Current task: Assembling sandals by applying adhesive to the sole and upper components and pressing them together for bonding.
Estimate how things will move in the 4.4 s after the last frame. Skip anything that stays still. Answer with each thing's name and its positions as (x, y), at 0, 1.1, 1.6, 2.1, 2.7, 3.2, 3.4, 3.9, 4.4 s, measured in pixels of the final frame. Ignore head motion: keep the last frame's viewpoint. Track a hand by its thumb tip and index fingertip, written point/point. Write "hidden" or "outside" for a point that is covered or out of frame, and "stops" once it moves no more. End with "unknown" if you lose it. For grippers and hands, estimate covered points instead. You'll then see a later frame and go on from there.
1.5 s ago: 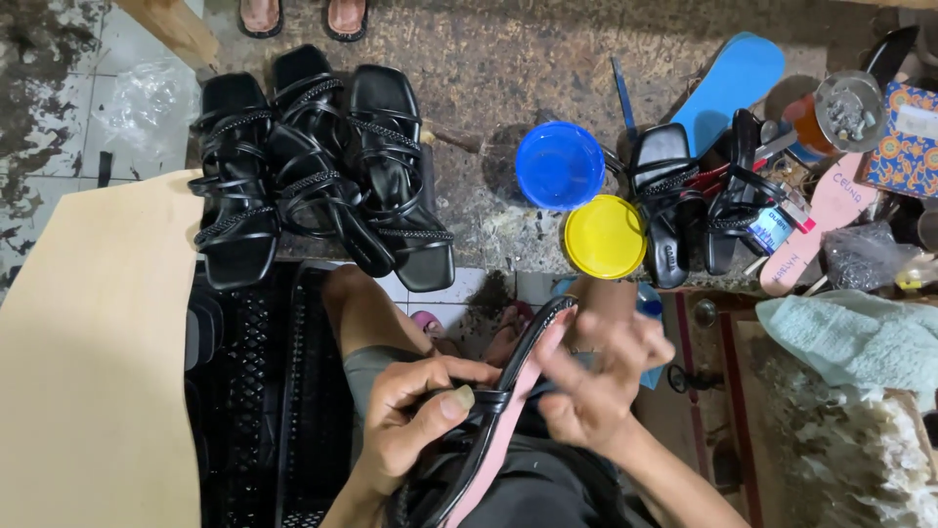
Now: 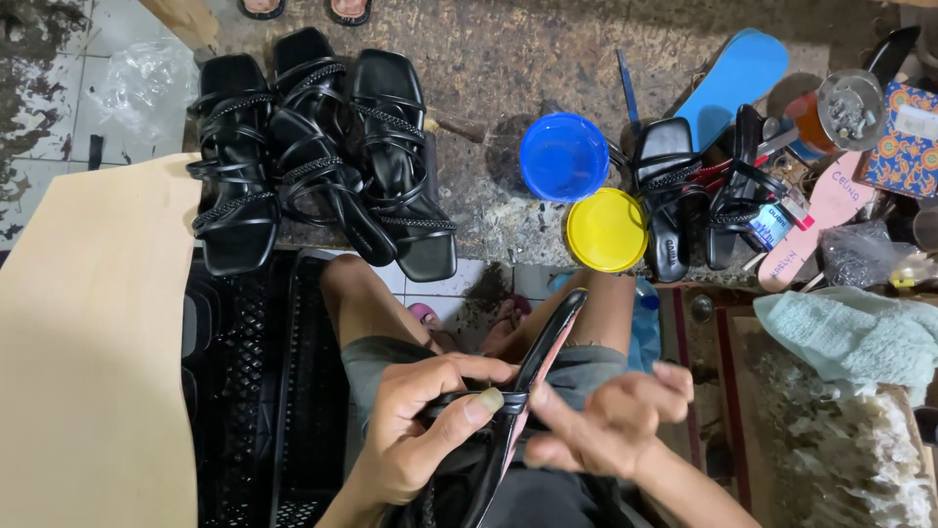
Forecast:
black strappy sandal with pink underside: (507, 422) (516, 422) (511, 420) (476, 391) (482, 383) (504, 399) (495, 391) (503, 398) (508, 401)
left hand: (489, 396)/(497, 406) (500, 408)/(493, 425) (495, 405)/(496, 419) (449, 360)/(464, 374) (445, 357)/(436, 385) (476, 382)/(498, 353) (471, 376)/(487, 371) (475, 382)/(499, 359) (484, 390)/(494, 396)
right hand: (537, 440)/(549, 398) (554, 445)/(562, 382) (537, 440)/(542, 390) (566, 222)/(574, 197) (586, 352)/(561, 310) (533, 453)/(518, 385) (527, 476)/(513, 401) (555, 483)/(527, 391) (555, 469)/(521, 402)

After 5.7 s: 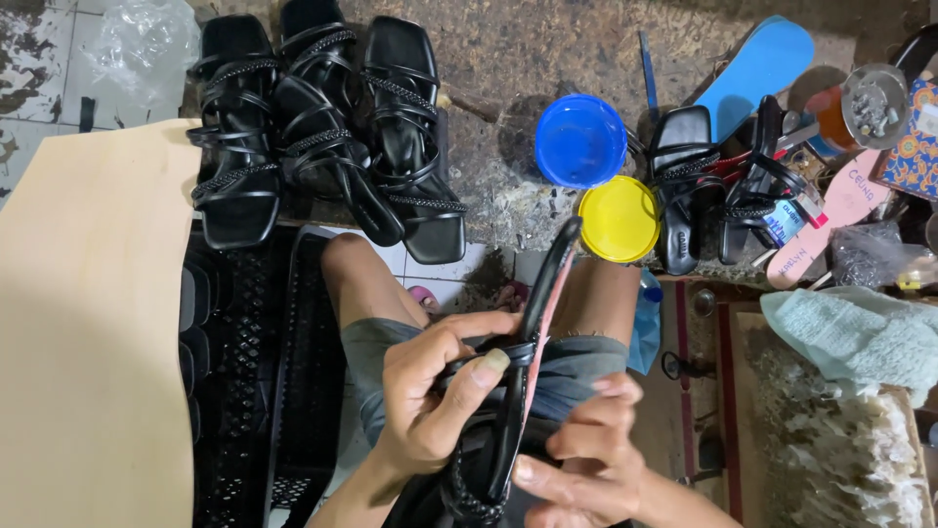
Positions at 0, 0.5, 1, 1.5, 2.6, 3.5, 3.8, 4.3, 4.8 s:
black strappy sandal with pink underside: (519, 374) (510, 387) (474, 339) (492, 302) (537, 325) (554, 332) stops
left hand: (496, 359)/(490, 372) (449, 332)/(474, 317) (437, 348)/(459, 314) (485, 349)/(482, 311) (516, 371)/(526, 328) (540, 375)/(544, 328) (541, 367)/(545, 322) (547, 366)/(547, 319) (545, 359)/(550, 317)
right hand: (553, 477)/(542, 452) (604, 291)/(647, 186) (560, 190)/(579, 136) (607, 233)/(569, 225) (550, 490)/(524, 414) (564, 462)/(540, 393) (557, 471)/(539, 403) (556, 459)/(546, 394) (555, 459)/(543, 391)

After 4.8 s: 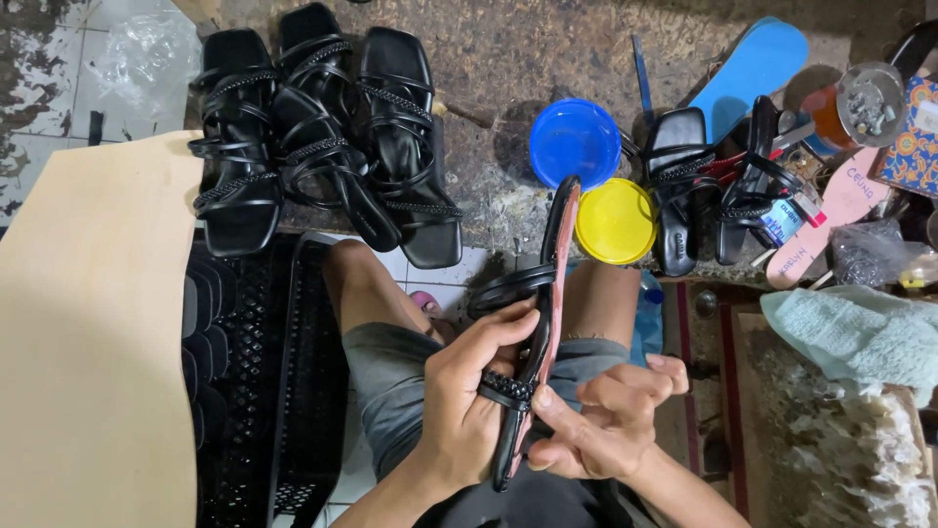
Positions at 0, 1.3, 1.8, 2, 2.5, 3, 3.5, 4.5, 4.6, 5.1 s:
black strappy sandal with pink underside: (538, 334) (539, 325) (542, 315) (539, 310) (526, 302) (491, 279) (501, 273) (513, 301) (511, 303) (518, 310)
left hand: (534, 361)/(538, 320) (526, 350)/(544, 312) (528, 333)/(543, 303) (530, 328)/(541, 293) (513, 315)/(526, 283) (476, 279)/(475, 255) (491, 274)/(488, 246) (493, 298)/(514, 271) (494, 299)/(515, 274) (502, 299)/(520, 281)
right hand: (545, 460)/(533, 394) (572, 480)/(534, 411) (553, 482)/(528, 404) (541, 477)/(521, 398) (522, 419)/(508, 361) (549, 167)/(565, 148) (545, 358)/(515, 308) (500, 425)/(483, 371) (502, 429)/(485, 370) (499, 434)/(481, 368)

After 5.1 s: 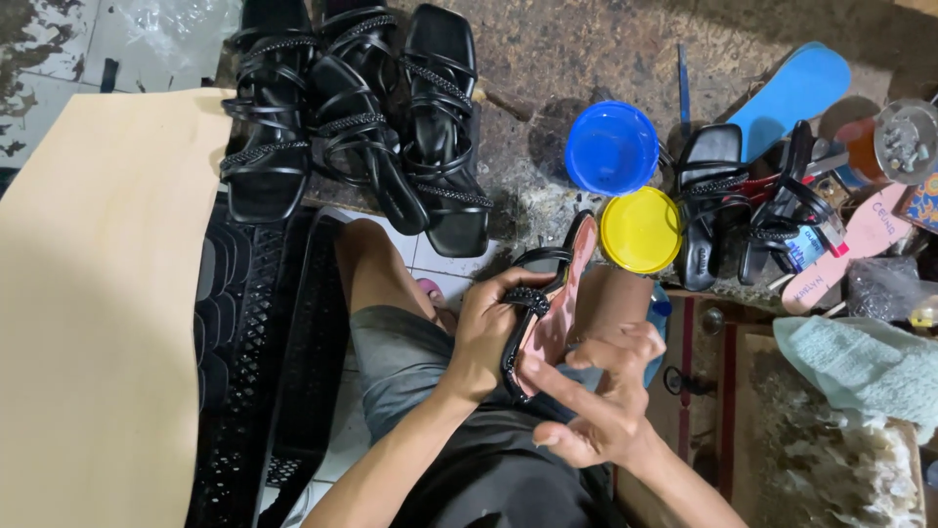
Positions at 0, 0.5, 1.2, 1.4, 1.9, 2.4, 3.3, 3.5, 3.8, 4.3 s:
black strappy sandal with pink underside: (554, 308) (554, 308) (496, 292) (490, 303) (523, 340) (514, 328) (489, 299) (501, 285) (513, 281) (515, 292)
left hand: (540, 295)/(558, 279) (534, 299)/(555, 282) (475, 294)/(488, 267) (482, 309)/(492, 274) (490, 342)/(515, 333) (504, 308)/(553, 315) (481, 263)/(501, 256) (489, 259)/(508, 256) (480, 293)/(507, 265) (478, 277)/(516, 267)
right hand: (537, 432)/(521, 364) (525, 430)/(517, 364) (589, 179)/(612, 161) (638, 200)/(625, 200) (612, 326)/(626, 235) (560, 368)/(542, 294) (607, 187)/(631, 161) (629, 246)/(602, 224) (502, 420)/(510, 329) (523, 449)/(486, 385)

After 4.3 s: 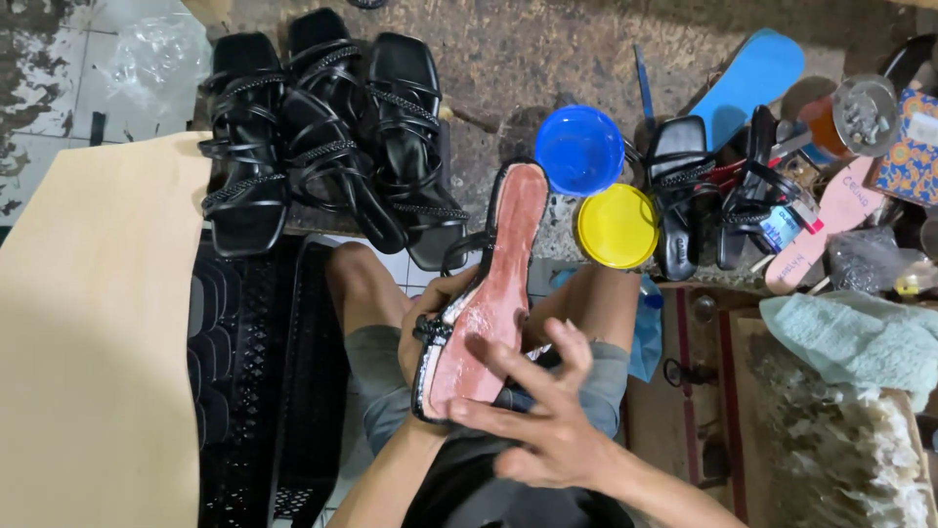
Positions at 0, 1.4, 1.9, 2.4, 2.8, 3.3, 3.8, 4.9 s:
black strappy sandal with pink underside: (487, 301) (462, 304) (466, 284) (493, 285) (501, 299) (475, 319) (463, 355) outside
left hand: (450, 289)/(485, 276) (457, 283)/(481, 268) (457, 251)/(485, 257) (452, 284)/(482, 266) (468, 297)/(493, 277) (479, 292)/(501, 235) (411, 293)/(405, 256) (491, 340)/(498, 331)
right hand: (501, 453)/(462, 393) (552, 245)/(576, 227) (607, 232)/(574, 216) (485, 461)/(485, 361) (471, 464)/(464, 375) (480, 388)/(493, 304) (572, 309)/(559, 226) outside

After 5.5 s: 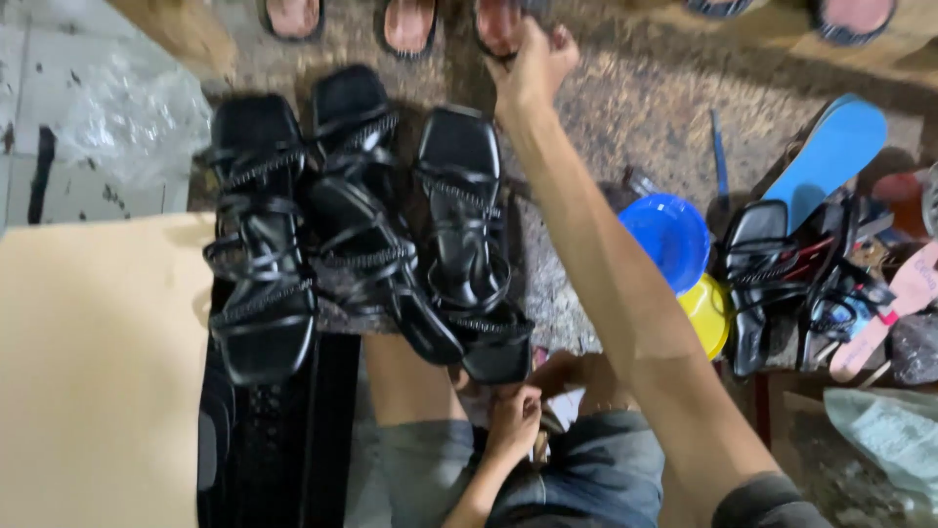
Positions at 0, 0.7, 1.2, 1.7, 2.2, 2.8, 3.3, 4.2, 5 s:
black strappy sandal with pink underside: (501, 21) (535, 26) stops
black strappy sandal with pink underside: (755, 282) (755, 282) (755, 282) (755, 282) (755, 282) (779, 266) (770, 320) outside (586, 492)
left hand: (536, 403)/(542, 396) (552, 402)/(550, 398) (555, 407)/(544, 400) (616, 477)/(614, 468) (598, 496)/(590, 511) (608, 494)/(587, 466) (654, 522)/(652, 474) outside/(632, 493) outside/(672, 526)
right hand: (522, 23)/(551, 23) (575, 200)/(604, 142) (581, 433)/(599, 394) (627, 471)/(643, 427) (618, 516)/(623, 474) (814, 349)/(900, 323) (889, 482)/outside outside/(751, 507) (776, 427)/(727, 386)

